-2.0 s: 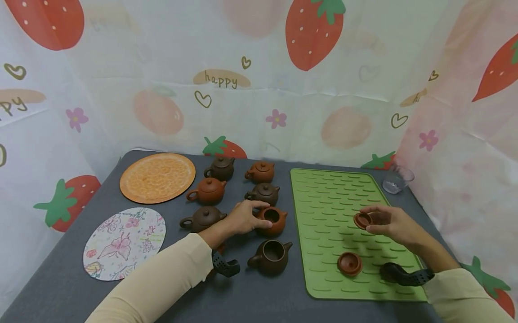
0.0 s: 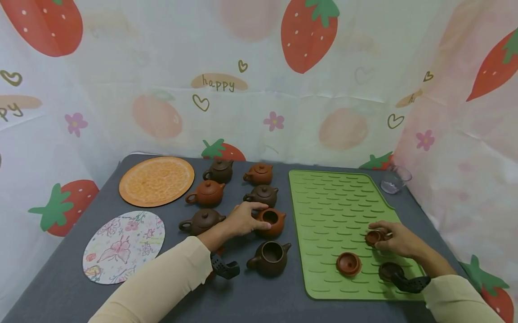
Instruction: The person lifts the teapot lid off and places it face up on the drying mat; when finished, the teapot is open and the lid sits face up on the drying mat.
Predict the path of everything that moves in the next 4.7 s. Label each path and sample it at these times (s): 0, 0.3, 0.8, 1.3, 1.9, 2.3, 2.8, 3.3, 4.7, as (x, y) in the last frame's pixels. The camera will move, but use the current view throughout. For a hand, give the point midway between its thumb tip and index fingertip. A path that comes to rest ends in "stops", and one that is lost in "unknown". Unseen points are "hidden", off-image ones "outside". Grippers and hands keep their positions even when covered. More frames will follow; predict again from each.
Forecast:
left hand: (266, 211) (265, 207) (255, 196) (225, 190) (195, 199) (191, 209) (190, 213) stops
right hand: (360, 231) (365, 224) (358, 207) (341, 195) (324, 189) (308, 186) (281, 184) (249, 187) (207, 208)

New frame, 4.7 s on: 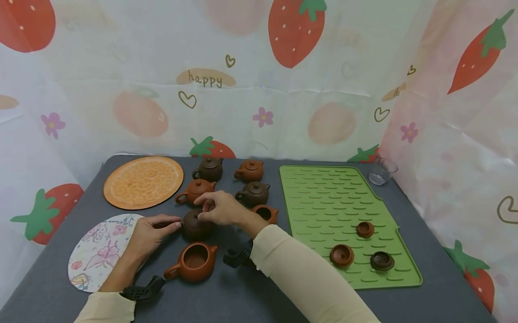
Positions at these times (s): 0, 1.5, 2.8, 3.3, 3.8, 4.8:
dark brown teapot lid: (196, 216) (196, 212) (226, 195) (251, 199) (278, 202) (306, 213)
right hand: (198, 207) (204, 206) (224, 192) (248, 198) (272, 200) (298, 209)

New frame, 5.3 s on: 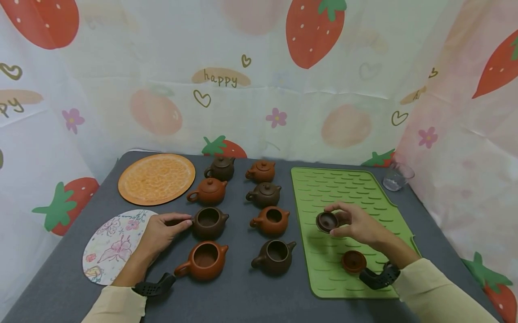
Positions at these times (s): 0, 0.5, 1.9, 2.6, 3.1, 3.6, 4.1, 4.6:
dark brown teapot lid: (327, 222) (331, 230) stops
right hand: (318, 218) (322, 225) (323, 218) (300, 183) (280, 176) (269, 179) (263, 183) (263, 185)

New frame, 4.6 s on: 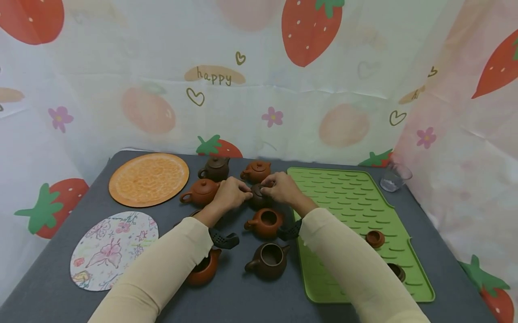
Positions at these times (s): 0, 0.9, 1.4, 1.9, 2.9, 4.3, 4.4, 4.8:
small dark brown teapot lid: (260, 189) (264, 185) (268, 183) (272, 181) (298, 178) (339, 201) (341, 203) (351, 205)
right hand: (258, 186) (263, 179) (264, 177) (267, 178) (292, 178) (330, 198) (333, 199) (340, 202)

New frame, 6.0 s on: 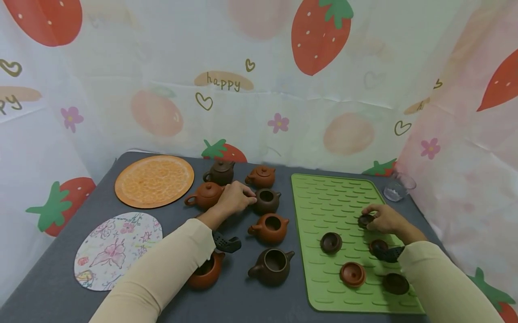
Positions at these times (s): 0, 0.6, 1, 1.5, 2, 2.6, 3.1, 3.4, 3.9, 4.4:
left hand: (254, 195) (254, 195) (252, 189) (247, 176) (228, 169) (205, 181) (200, 191) stops
right hand: (354, 217) (354, 218) (357, 210) (353, 194) (339, 186) (326, 179) (301, 175) (283, 173) (254, 172) (230, 177)

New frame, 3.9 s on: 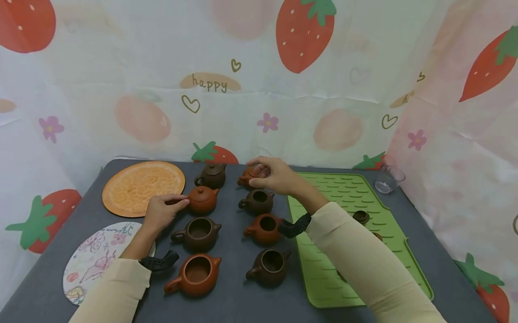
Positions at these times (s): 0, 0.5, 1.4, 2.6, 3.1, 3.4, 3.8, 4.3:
wide red clay teapot lid: (201, 193) (201, 193) (200, 193) (199, 190) (201, 186) (203, 184) (205, 182) (213, 177)
right hand: (246, 173) (221, 179) (203, 188) (203, 187) (205, 178) (203, 179) (205, 179) (213, 176)

